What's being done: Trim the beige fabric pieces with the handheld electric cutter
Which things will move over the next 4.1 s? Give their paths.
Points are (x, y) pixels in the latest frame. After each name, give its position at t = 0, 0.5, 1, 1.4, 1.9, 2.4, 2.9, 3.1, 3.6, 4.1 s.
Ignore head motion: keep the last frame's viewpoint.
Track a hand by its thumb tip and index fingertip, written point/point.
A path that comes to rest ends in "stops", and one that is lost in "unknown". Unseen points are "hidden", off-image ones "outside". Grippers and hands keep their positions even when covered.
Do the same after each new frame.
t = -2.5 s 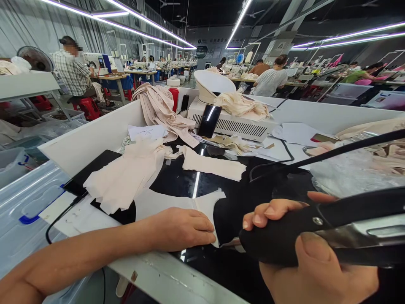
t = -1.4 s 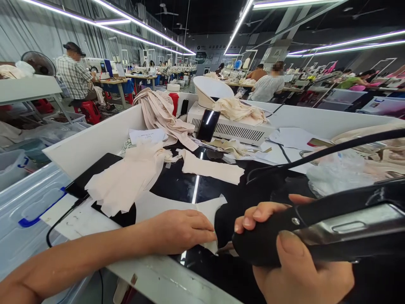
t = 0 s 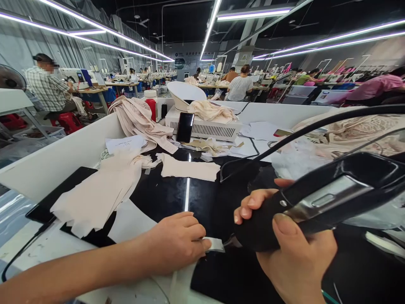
black handheld electric cutter: (313, 203) (313, 203) (313, 203) (320, 199) (308, 196) (314, 204) (315, 218) (311, 218) (282, 198) (295, 203)
beige fabric piece: (161, 249) (161, 250) (162, 250) (162, 250) (162, 251) (163, 252) (168, 254) (170, 256) stops
left hand: (203, 245)/(201, 246) (210, 250)/(212, 248) (209, 251)/(208, 241) (211, 244)/(206, 243) (210, 250)/(207, 242) (208, 248)/(209, 243) (191, 246)/(194, 247) (192, 246)/(195, 248) stops
right hand: (267, 200)/(273, 183) (262, 197)/(274, 183) (262, 197)/(275, 184) (269, 195)/(282, 181) (259, 191)/(274, 180) (260, 198)/(276, 187) (269, 209)/(286, 193) (263, 206)/(285, 189) (239, 192)/(258, 179) (252, 192)/(273, 182)

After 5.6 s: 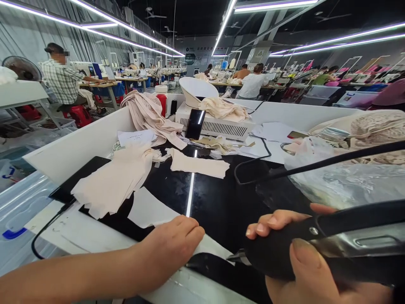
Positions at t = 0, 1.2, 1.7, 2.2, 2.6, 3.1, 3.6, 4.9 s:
black handheld electric cutter: (332, 242) (316, 238) (296, 212) (288, 213) (283, 202) (277, 194) (281, 203) (322, 239)
beige fabric piece: (175, 232) (181, 235) (182, 236) (183, 237) (182, 236) (182, 236) (182, 236) (176, 227)
left hand: (175, 242)/(192, 249) outside/(209, 246) outside/(210, 248) outside/(208, 255) outside/(207, 257) outside/(209, 258) outside/(208, 257) (186, 252)/(191, 263)
right hand: (273, 223)/(304, 207) (268, 214)/(295, 198) (248, 193)/(274, 185) (241, 199)/(265, 188) (242, 188)/(267, 179) (237, 184)/(261, 176) (237, 190)/(263, 180) (269, 219)/(288, 201)

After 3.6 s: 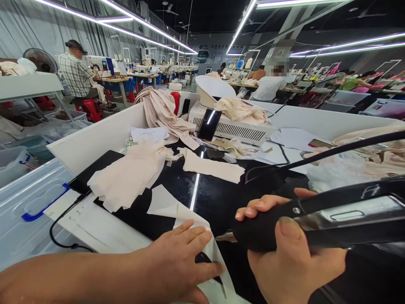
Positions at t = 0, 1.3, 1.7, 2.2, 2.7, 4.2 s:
black handheld electric cutter: (320, 220) (375, 268) (363, 265) (352, 267) (336, 261) (321, 244)
beige fabric piece: (190, 238) (185, 229) (185, 229) (185, 230) (186, 229) (188, 249)
left hand: outside/(217, 263) (195, 255)/(200, 267) (213, 262)/(210, 274) (216, 259)/(218, 259) (209, 259)/(215, 260) (219, 290)/(215, 263)
right hand: (266, 200)/(293, 192) (307, 237)/(327, 218) (297, 239)/(318, 216) (303, 240)/(316, 209) (300, 236)/(317, 214) (288, 229)/(305, 208)

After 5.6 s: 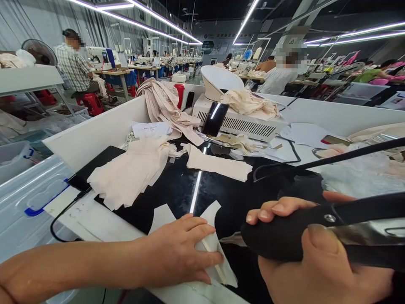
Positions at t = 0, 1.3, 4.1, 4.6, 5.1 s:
black handheld electric cutter: (332, 233) (328, 240) hidden hidden hidden
beige fabric piece: (193, 245) (197, 255) (217, 180) (220, 164) (216, 164)
left hand: (214, 284)/(216, 256) (205, 255)/(213, 242) (208, 156)/(198, 157) (200, 144)/(195, 144) (193, 150)/(195, 146)
right hand: (284, 206)/(314, 194) (286, 218)/(308, 201) (210, 164)/(211, 173) (233, 153)/(235, 153) (227, 159)/(226, 156)

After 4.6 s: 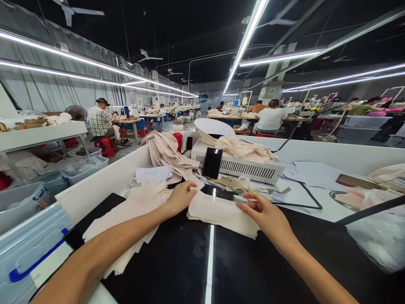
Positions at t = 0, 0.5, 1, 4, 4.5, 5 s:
black handheld electric cutter: hidden hidden hidden outside (400, 303) (331, 272)
beige fabric piece: (130, 218) (130, 218) (139, 217) outside outside outside
left hand: (201, 189)/(196, 188) (194, 196)/(195, 191) (152, 199)/(146, 198) outside outside outside
right hand: (235, 201)/(239, 200) (231, 207)/(230, 203) (212, 224)/(210, 221) unknown

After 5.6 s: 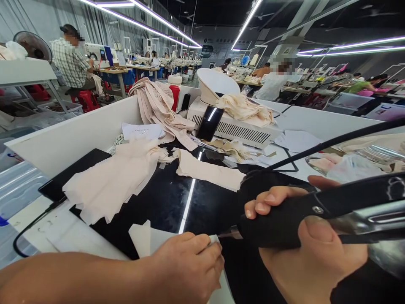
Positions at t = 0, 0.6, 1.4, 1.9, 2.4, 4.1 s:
black handheld electric cutter: (326, 216) (338, 215) (332, 216) (329, 216) (327, 219) outside
beige fabric piece: (180, 262) (179, 260) (178, 261) (177, 260) (178, 260) (171, 235)
left hand: (221, 275)/(219, 256) (224, 272)/(218, 254) (221, 272)/(215, 255) (216, 271)/(212, 255) (218, 269)/(214, 255) (237, 299)/(225, 276)
right hand: (289, 196)/(302, 178) (297, 201)/(305, 179) (293, 206)/(297, 183) (292, 200)/(301, 184) (285, 199)/(296, 187) (392, 278)/(392, 236)

